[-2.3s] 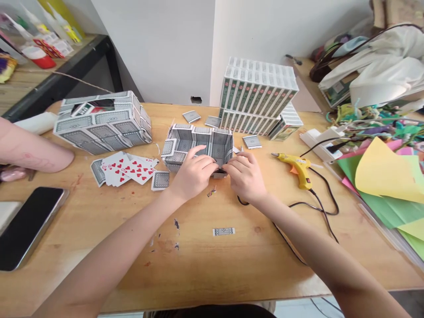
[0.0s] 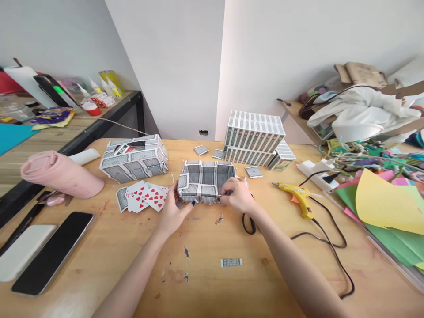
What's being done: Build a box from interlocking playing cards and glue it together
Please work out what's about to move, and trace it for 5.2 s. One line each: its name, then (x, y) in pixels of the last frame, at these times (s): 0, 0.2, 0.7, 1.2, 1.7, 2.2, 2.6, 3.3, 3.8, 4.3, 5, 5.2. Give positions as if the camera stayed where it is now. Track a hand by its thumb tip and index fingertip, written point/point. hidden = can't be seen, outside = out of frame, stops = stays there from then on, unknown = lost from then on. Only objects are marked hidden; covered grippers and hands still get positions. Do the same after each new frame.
yellow hot glue gun: (297, 195) (297, 195) (297, 195) (293, 191) (263, 203) (257, 203) (256, 203) (254, 204) (263, 201) (272, 190) (274, 197) (274, 197)
left hand: (193, 202)/(179, 180) (193, 204)/(177, 182) (190, 203)/(175, 184) (191, 204)/(176, 186) (193, 205)/(176, 186) (193, 205)/(177, 187) (193, 205)/(177, 187) (194, 206)/(177, 188) (196, 207)/(180, 189) (194, 207)/(179, 191) (196, 212)/(178, 195) (196, 210)/(178, 192)
right hand: (223, 197)/(225, 200) (224, 197)/(226, 199) (259, 192)/(261, 183) (288, 197)/(293, 198) (256, 211)/(269, 220) (253, 212)/(260, 217) (257, 215)/(259, 221) (257, 215)/(256, 214) (261, 212)/(270, 213) (267, 196)/(281, 195) (248, 188)/(243, 188) (233, 182)/(234, 192)

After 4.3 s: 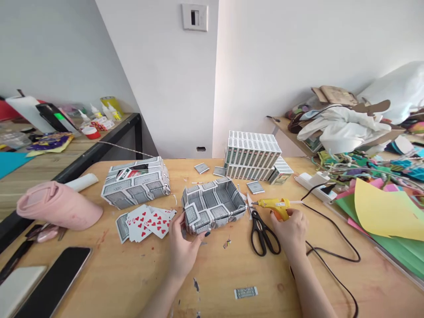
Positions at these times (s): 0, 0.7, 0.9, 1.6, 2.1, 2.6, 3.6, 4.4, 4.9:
open box of interlocked playing cards: (213, 205) (213, 209) (213, 207) (216, 209) (217, 208) (218, 208) (217, 217) stops
left hand: (202, 230)/(186, 213) (205, 235)/(185, 218) (205, 234)/(184, 215) (203, 237)/(197, 215) (212, 231)/(214, 212) (222, 223)/(219, 225) (194, 205)/(203, 193) (190, 208)/(193, 195) (172, 232)/(170, 215)
right hand: (273, 212)/(286, 210) (255, 206)/(250, 206) (240, 200)/(241, 210) (242, 205)/(241, 205) (239, 210)/(237, 209) (236, 220)/(233, 221) (238, 202)/(231, 191) stops

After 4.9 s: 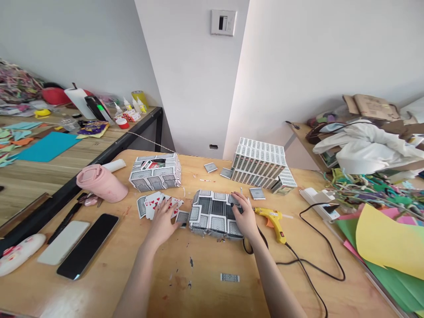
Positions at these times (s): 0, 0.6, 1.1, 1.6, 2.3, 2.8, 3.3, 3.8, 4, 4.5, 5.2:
open box of interlocked playing cards: (216, 215) (211, 219) (208, 220) (214, 214) (213, 205) (215, 202) (219, 202) stops
red hearts playing card: hidden (165, 205) (219, 239) (245, 221) (223, 218) (218, 218) (218, 216) (217, 222) (217, 222) (212, 231) (210, 227)
left hand: (178, 218)/(177, 204) (160, 207)/(159, 203) (217, 243)/(218, 235) (207, 242)/(218, 234) (203, 236)/(195, 215) (203, 225)/(195, 211) (201, 224)/(197, 210) (201, 225)/(198, 211) (199, 227)/(197, 212) (201, 223)/(197, 214) (202, 221)/(199, 214)
right hand: (235, 206)/(231, 195) (239, 211)/(235, 200) (228, 239)/(226, 243) (244, 226)/(243, 218) (221, 226)/(218, 227) (219, 224)/(217, 226) (220, 222)/(217, 219) (219, 226)/(216, 225) (219, 227)/(215, 225) (212, 227)/(210, 226) (211, 224)/(208, 227)

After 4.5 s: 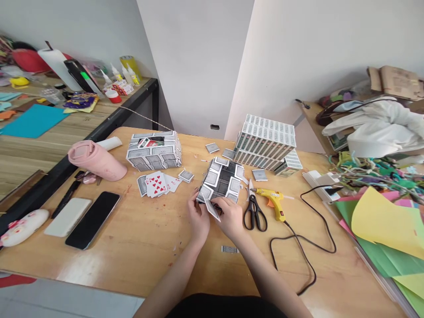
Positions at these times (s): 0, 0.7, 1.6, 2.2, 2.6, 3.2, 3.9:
red hearts playing card: (213, 209) (211, 206) (221, 202) (223, 195) (215, 203) (209, 216) (208, 206)
left hand: (202, 202)/(198, 193) (204, 200)/(200, 193) (206, 218)/(211, 206) (209, 213)/(212, 208) (203, 217)/(203, 209) (205, 219)/(205, 217) (201, 216)/(207, 208)
right hand: (214, 206)/(211, 205) (212, 203)/(209, 206) (218, 201)/(217, 207) (221, 202)/(220, 201) (216, 206)/(216, 208) (216, 218)/(213, 213) (223, 207)/(213, 206)

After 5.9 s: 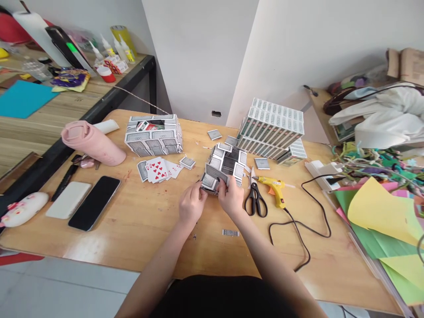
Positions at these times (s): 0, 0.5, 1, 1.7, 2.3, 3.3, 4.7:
red hearts playing card: (216, 174) (217, 178) (213, 189) (214, 187) (213, 190) (212, 189) (208, 185)
left hand: (199, 191)/(202, 183) (196, 192)/(201, 187) (195, 195)/(203, 189) (195, 191)/(202, 189) (192, 188)/(202, 188) stops
right hand: (221, 182)/(221, 181) (225, 183)/(223, 185) (230, 193)/(219, 194) (229, 189)/(222, 189) (229, 194)/(221, 194) (231, 198)/(224, 199) (218, 193)/(217, 194)

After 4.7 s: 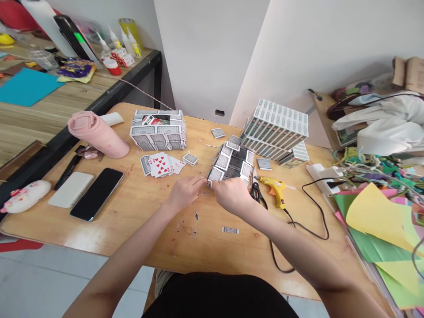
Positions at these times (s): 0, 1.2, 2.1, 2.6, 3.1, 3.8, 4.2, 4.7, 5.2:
red hearts playing card: (211, 182) (218, 184) (218, 182) (217, 184) (217, 185) (218, 184) (219, 176) stops
left hand: (194, 186)/(206, 184) (212, 182)/(215, 184) (212, 181)/(215, 182) (211, 182)/(216, 183) (213, 183)/(215, 184) (215, 183)/(216, 182) (219, 174)/(215, 161) (216, 172)/(213, 164) (215, 171)/(214, 166)
right hand: (220, 190)/(219, 191) (225, 188)/(222, 191) (224, 189)/(221, 192) (223, 189)/(221, 193) (224, 190)/(220, 192) (223, 186)/(220, 187) (224, 178)/(220, 176) (224, 190)/(228, 176) (235, 182)/(236, 169)

